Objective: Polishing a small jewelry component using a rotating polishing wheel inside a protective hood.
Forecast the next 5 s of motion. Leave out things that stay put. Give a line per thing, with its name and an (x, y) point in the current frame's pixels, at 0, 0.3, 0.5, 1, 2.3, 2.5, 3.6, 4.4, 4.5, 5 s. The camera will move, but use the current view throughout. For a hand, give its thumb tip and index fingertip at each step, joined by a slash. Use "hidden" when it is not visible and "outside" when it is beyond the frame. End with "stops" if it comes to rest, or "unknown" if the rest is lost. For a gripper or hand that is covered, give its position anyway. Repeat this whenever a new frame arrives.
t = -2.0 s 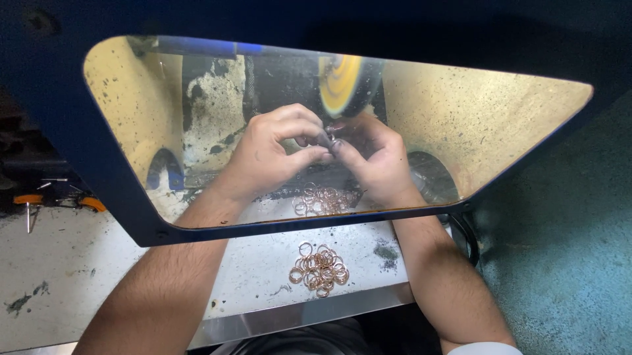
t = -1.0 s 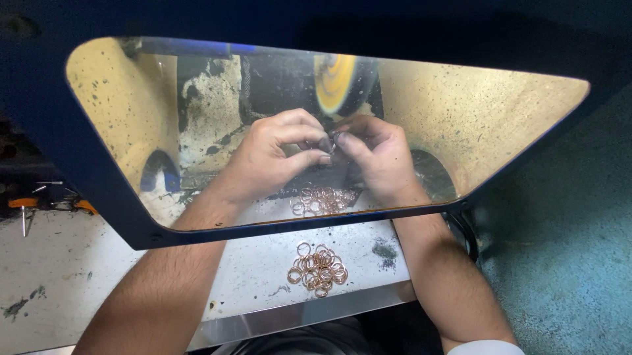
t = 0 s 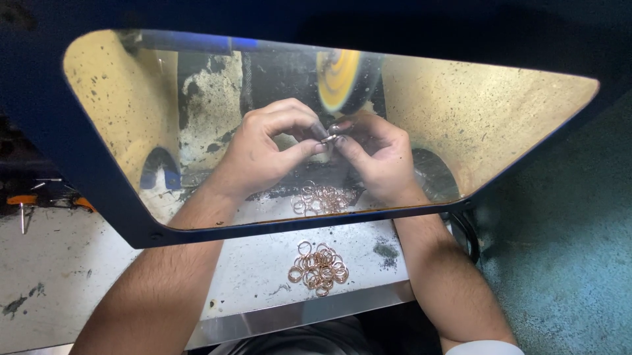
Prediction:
small rose-gold metal ring: (330, 139) (330, 131) (331, 121) (329, 115) (328, 112) (337, 118) (331, 127) (331, 122) (333, 122) (330, 115)
left hand: (324, 145)/(327, 134) (323, 136)/(328, 129) (327, 127)/(334, 124) (325, 115)/(330, 111) (325, 113)/(333, 109) (333, 119)/(340, 116) (332, 133)/(329, 119) (327, 126)/(327, 115) (327, 123)/(326, 113) (325, 114)/(329, 112)
right hand: (335, 135)/(335, 124) (331, 132)/(330, 121) (327, 127)/(327, 120) (330, 116)/(328, 119) (333, 120)/(330, 115) (344, 125)/(339, 124) (332, 134)/(335, 131) (334, 129)/(333, 123) (339, 126)/(334, 125) (335, 120)/(327, 122)

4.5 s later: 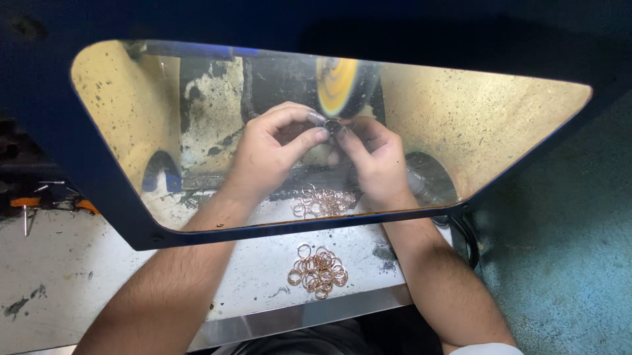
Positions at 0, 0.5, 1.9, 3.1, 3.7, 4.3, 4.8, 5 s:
left hand: (325, 127)/(325, 117) (323, 118)/(328, 117) (323, 121)/(332, 120) (330, 130)/(328, 123) (323, 118)/(322, 120) (325, 121)/(323, 126) (331, 121)/(325, 128) (336, 134)/(331, 137)
right hand: (337, 130)/(333, 128) (333, 124)/(326, 126) (334, 128)/(332, 129) (338, 129)/(327, 127) (332, 119)/(318, 124) (336, 123)/(319, 130) (335, 123)/(321, 126) (339, 129)/(328, 132)

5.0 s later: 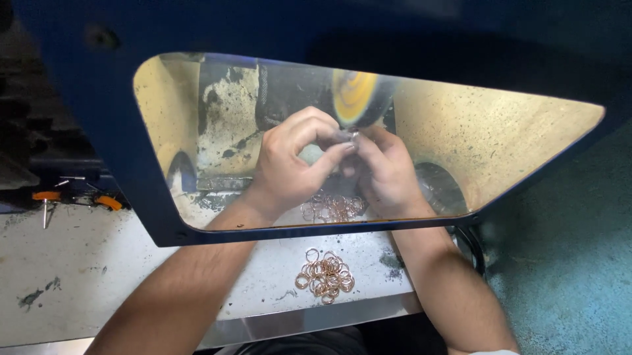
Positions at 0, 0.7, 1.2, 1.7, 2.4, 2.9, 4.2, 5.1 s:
small rose-gold metal ring: (354, 136) (355, 134) (359, 148) (346, 138) (340, 138) (336, 137) (346, 131) (352, 143)
left hand: (351, 141)/(346, 144) (352, 140)/(347, 139) (355, 150)/(355, 149) (337, 138)/(341, 136) (331, 135)/(336, 135) (330, 136)/(333, 133) (342, 127)/(346, 128) (348, 139)/(346, 140)
right hand: (352, 137)/(341, 139) (352, 138)/(339, 138) (360, 144)/(358, 139) (328, 151)/(336, 129) (327, 154)/(342, 132) (338, 141)/(348, 135) (349, 125)/(342, 122) (349, 139)/(346, 134)

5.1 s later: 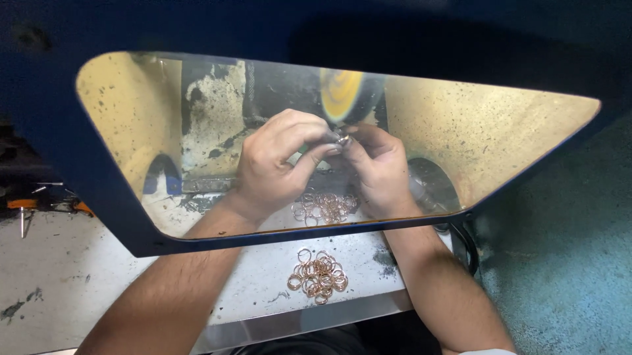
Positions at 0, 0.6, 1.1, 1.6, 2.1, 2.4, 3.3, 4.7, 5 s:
small rose-gold metal ring: (343, 141) (328, 127) (345, 151) (344, 150) (336, 127) (335, 136) (336, 129) (336, 128) (332, 131)
left hand: (337, 137)/(336, 139) (323, 125)/(324, 125) (339, 149)/(338, 149) (336, 148)/(337, 146) (332, 128)/(334, 127) (330, 139)/(326, 131) (333, 129)/(331, 129) (334, 128)/(335, 127) (330, 139)/(324, 132)
right hand: (340, 136)/(337, 131) (329, 131)/(323, 131) (343, 156)/(345, 148) (343, 152)/(345, 144) (343, 127)/(334, 130) (341, 136)/(340, 132) (332, 134)/(325, 127) (338, 133)/(332, 128) (329, 137)/(328, 124)

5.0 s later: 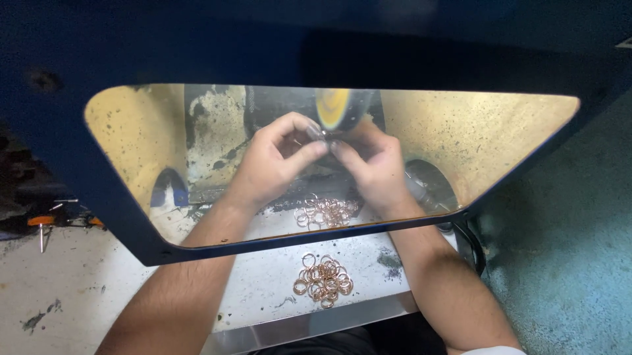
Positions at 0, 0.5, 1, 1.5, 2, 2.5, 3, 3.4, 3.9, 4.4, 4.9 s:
left hand: (326, 145)/(320, 138) (330, 130)/(332, 132) (333, 133)/(331, 138) (337, 157)/(331, 162) (330, 145)/(325, 140) (330, 132)/(333, 131) (335, 137)/(334, 135) (331, 148)/(325, 133) (328, 132)/(322, 130) (333, 134)/(332, 132) (328, 145)/(323, 138)
right hand: (325, 143)/(324, 130) (333, 136)/(327, 133) (335, 135)/(330, 136) (337, 153)/(334, 144) (329, 144)/(334, 139) (332, 131)/(327, 133) (337, 133)/(328, 134) (338, 137)/(336, 136) (335, 134)/(328, 136) (342, 135)/(331, 138) (333, 138)/(328, 131)

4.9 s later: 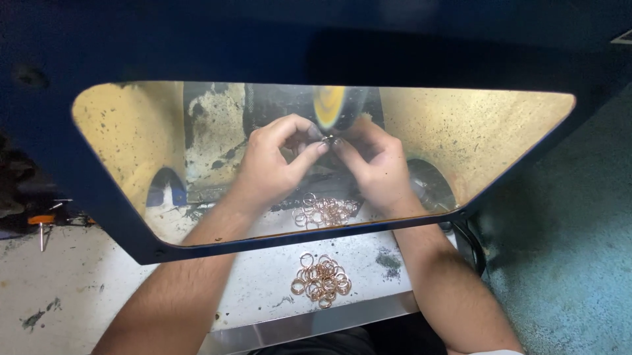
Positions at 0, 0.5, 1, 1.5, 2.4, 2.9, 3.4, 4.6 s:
small rose-gold metal ring: (329, 140) (326, 139) (326, 132) (336, 151) (332, 152) (330, 152) stops
left hand: (325, 145)/(320, 137) (328, 144)/(325, 141) (325, 134)/(325, 138) (330, 153)/(327, 147) (328, 161)/(324, 146) (325, 161)/(321, 147) (325, 165)/(323, 152) (327, 160)/(325, 150)
right hand: (330, 138)/(325, 130) (322, 140)/(323, 135) (333, 138)/(326, 137) (340, 149)/(339, 145) (337, 150)/(336, 144) (333, 151)/(333, 141) (334, 156)/(331, 148) (331, 154)/(332, 141)

